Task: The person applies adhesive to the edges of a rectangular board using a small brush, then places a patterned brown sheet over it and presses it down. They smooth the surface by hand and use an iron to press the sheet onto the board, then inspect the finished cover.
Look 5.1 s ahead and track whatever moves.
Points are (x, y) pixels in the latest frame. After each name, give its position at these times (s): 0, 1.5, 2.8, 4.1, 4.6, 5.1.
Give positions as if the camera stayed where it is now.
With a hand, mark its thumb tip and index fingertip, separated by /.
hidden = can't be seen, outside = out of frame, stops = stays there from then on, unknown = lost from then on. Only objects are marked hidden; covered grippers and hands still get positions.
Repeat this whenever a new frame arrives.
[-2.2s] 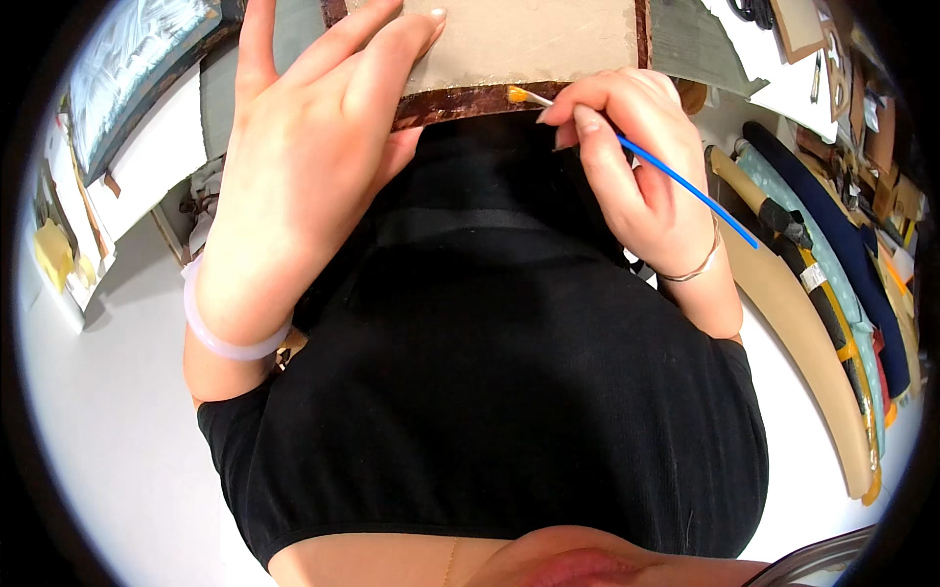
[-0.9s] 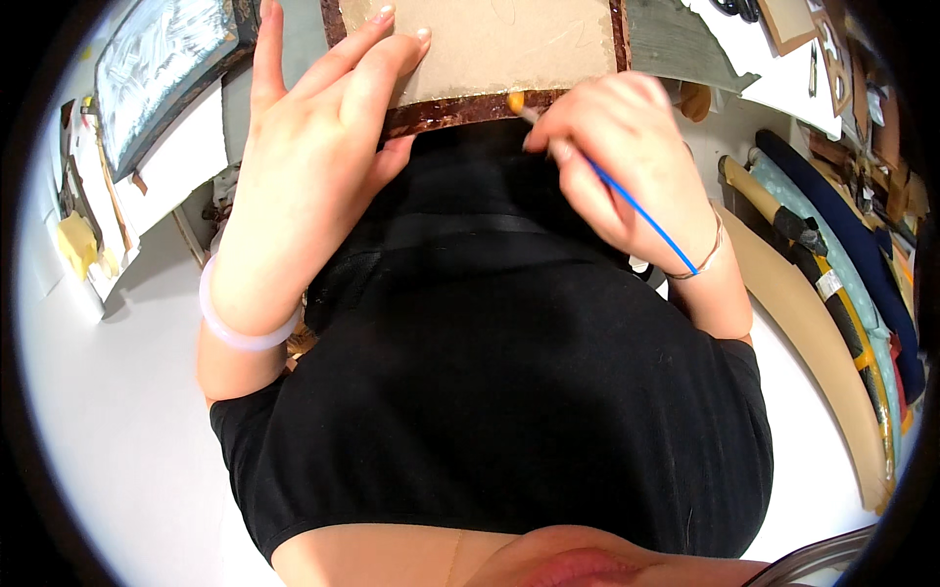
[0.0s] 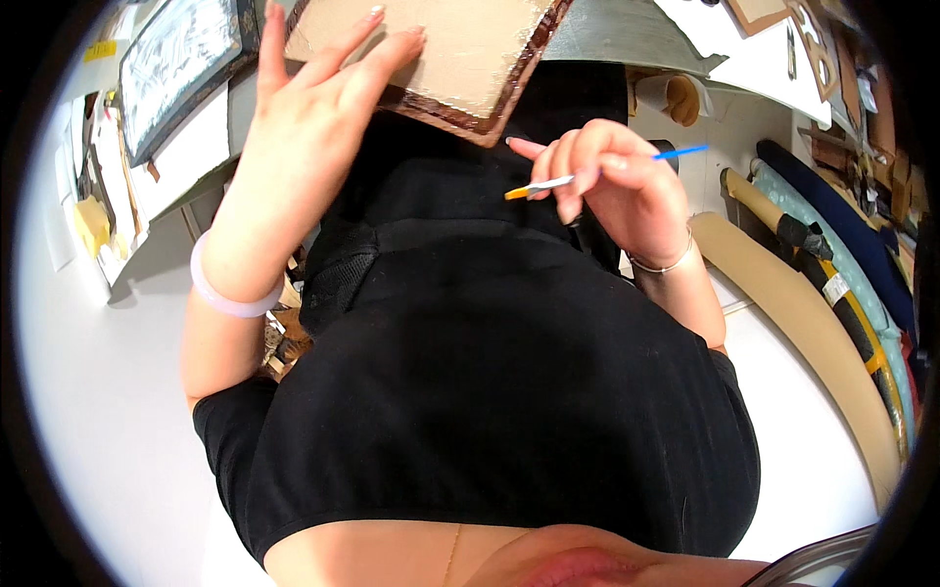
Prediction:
brown patterned cover board with beige backing: (436, 41) (435, 87) (410, 43) (463, 67) (458, 72) (452, 68)
small blue-handled brush: (608, 166) (592, 129) (595, 154) (603, 170) (633, 190) (686, 156)
left hand: (361, 91)/(424, 33) (380, 130)/(405, 69) (376, 134)/(416, 60) (505, 153)/(515, 85) (497, 155)/(511, 83) (471, 146)/(487, 83)
right hand: (615, 158)/(582, 182) (536, 106)/(514, 115) (533, 148)/(524, 147) (530, 163)/(613, 83) (575, 159)/(596, 118) (628, 118)/(645, 92)

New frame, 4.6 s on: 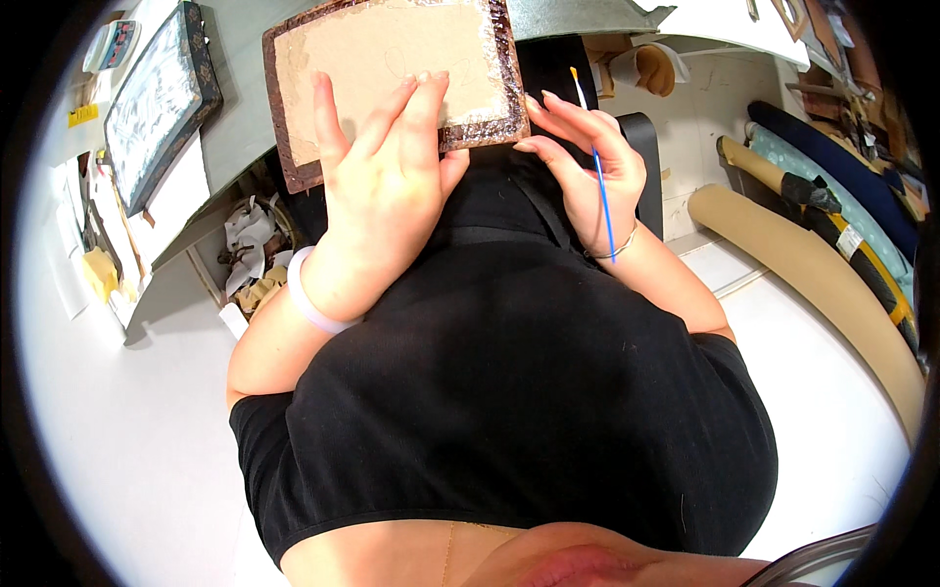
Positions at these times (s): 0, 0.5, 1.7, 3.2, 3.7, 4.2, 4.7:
brown patterned cover board with beige backing: (394, 81) (385, 78) (392, 62) (419, 66) (418, 64) stops
small blue-handled brush: (599, 164) (648, 117) (767, 134) (498, 117) (490, 151) (494, 176) (496, 162)
left hand: (451, 153)/(441, 80) (424, 149)/(415, 84) (354, 140)/(356, 102) (352, 137)/(352, 35) (345, 132)/(348, 27) (351, 131)/(357, 27) (345, 136)/(351, 37)
right hand: (535, 144)/(546, 97) (579, 91)/(590, 59) (804, 141)/(742, 34) (440, 128)/(428, 115) (436, 161)/(424, 148) (443, 179)/(429, 169) (447, 165)/(435, 160)

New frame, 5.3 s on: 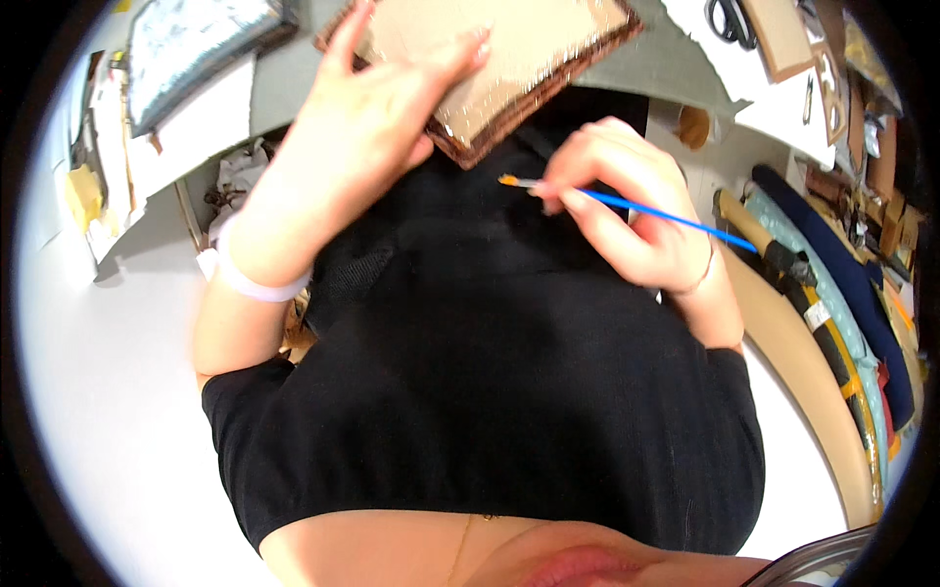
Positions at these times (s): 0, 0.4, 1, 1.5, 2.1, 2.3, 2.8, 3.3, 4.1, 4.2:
brown patterned cover board with beige backing: (492, 37) (484, 7) (484, 11) (484, 11) (484, 11) (494, 9) (541, 51) outside outside outside
dark gray box with white glue-coated top: (203, 44) (203, 44) (203, 44) (203, 44) (203, 44) (203, 44) (203, 44) (203, 44) outside outside
left hand: (417, 132)/(481, 46) (450, 168)/(440, 51) (318, 200)/(293, 170) (321, 186)/(309, 156) (317, 99)/(295, 52) outside (432, 67)/outside (92, 120)/(105, 104) (114, 102)/(167, 42) (135, 82)/(188, 26)

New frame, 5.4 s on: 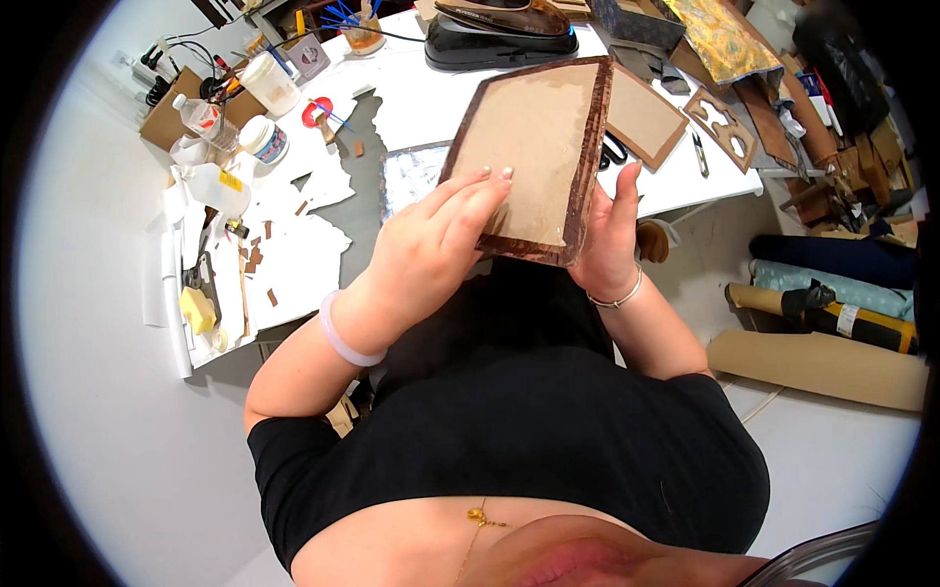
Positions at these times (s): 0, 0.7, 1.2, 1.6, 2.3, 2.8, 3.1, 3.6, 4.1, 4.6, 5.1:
brown patterned cover board with beige backing: (529, 158) (448, 196) (453, 215) (458, 223) (458, 231) (459, 229) (455, 235) (450, 234) (444, 234) (425, 234) (440, 235)
left hand: (482, 232)/(502, 183) (387, 236)/(391, 210) (400, 255)/(399, 225) (415, 270)/(409, 235) (414, 270)/(404, 232) (405, 270)/(397, 242) (409, 277)/(396, 244) (395, 276)/(388, 248) (382, 278)/(384, 252) (377, 280)/(372, 249) (391, 277)/(386, 249)
right hand: (636, 159)/(538, 139) (628, 152)/(621, 123) (530, 177)/(517, 120) (430, 246)/(405, 146) (432, 184)/(404, 108) (510, 123)/(516, 119) (468, 171)/(462, 95) (560, 65)/(565, 27) (528, 144)/(575, 79) (492, 218)/(500, 159) (527, 161)/(548, 108)

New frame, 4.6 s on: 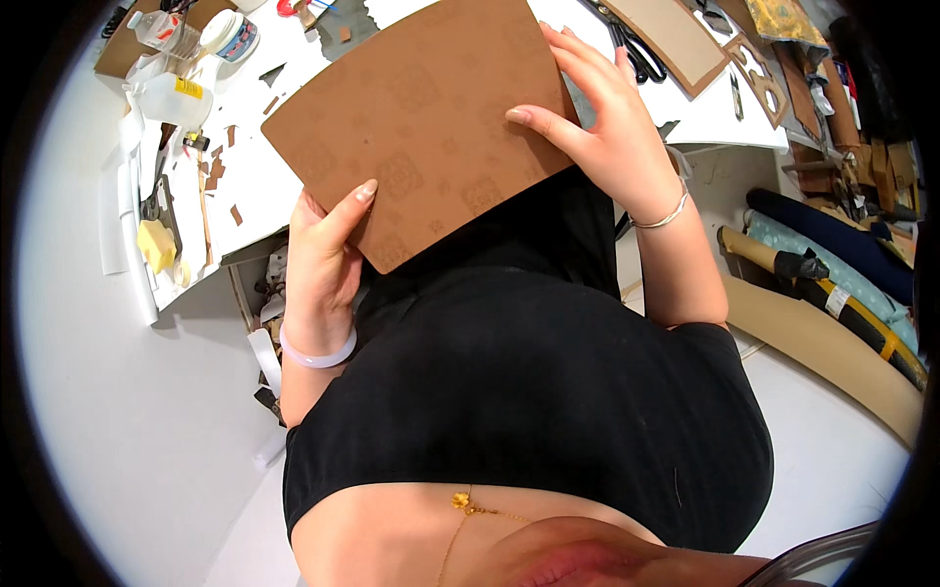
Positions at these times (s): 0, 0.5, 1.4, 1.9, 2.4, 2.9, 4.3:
brown patterned cover board with beige backing: (426, 129) (442, 132) (480, 150) (468, 142) (484, 153) (480, 150) (472, 148)
left hand: (366, 185)/(359, 146) (384, 181)/(378, 147) (434, 185)/(409, 139) (422, 185)/(396, 137) (440, 191)/(414, 137) (430, 182)/(415, 140) (418, 179)/(398, 139)
right hand: (522, 114)/(539, 47) (571, 56)/(604, 3) (384, 134)/(337, 72) (465, 57)/(467, 37) (410, 56)/(402, 21) outside (603, 23)/(568, 4)

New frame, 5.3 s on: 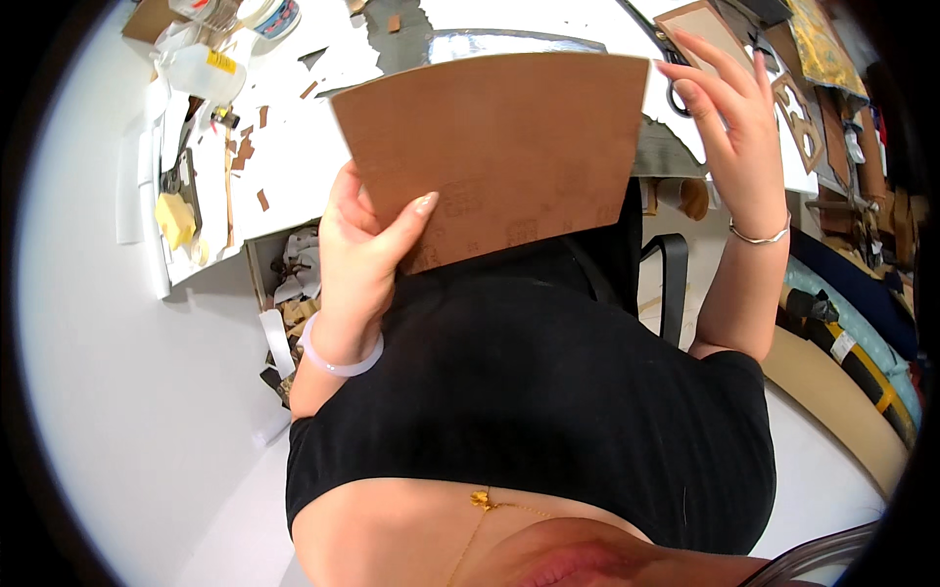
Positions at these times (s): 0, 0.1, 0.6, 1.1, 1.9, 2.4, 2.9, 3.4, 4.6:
brown patterned cover board with beige backing: (496, 154) (479, 151) (475, 135) (519, 136) (529, 132) (540, 162) (548, 169) (519, 121) (509, 97)
left hand: (428, 196)/(394, 146) (409, 194)/(388, 145) (388, 167)/(391, 140) (434, 148)/(375, 73) (454, 152)/(395, 64) (452, 335)/(413, 67) (475, 303)/(437, 103) (434, 235)/(420, 81) (425, 183)/(423, 68)
right hand: (685, 86)/(668, 64) (714, 100)/(705, 83) (630, 199)/(644, 132) (586, 259)/(647, 108) (593, 249)/(658, 114) (629, 263)/(654, 125) (630, 273)/(667, 138) (595, 232)/(645, 110) (564, 189)/(619, 86)

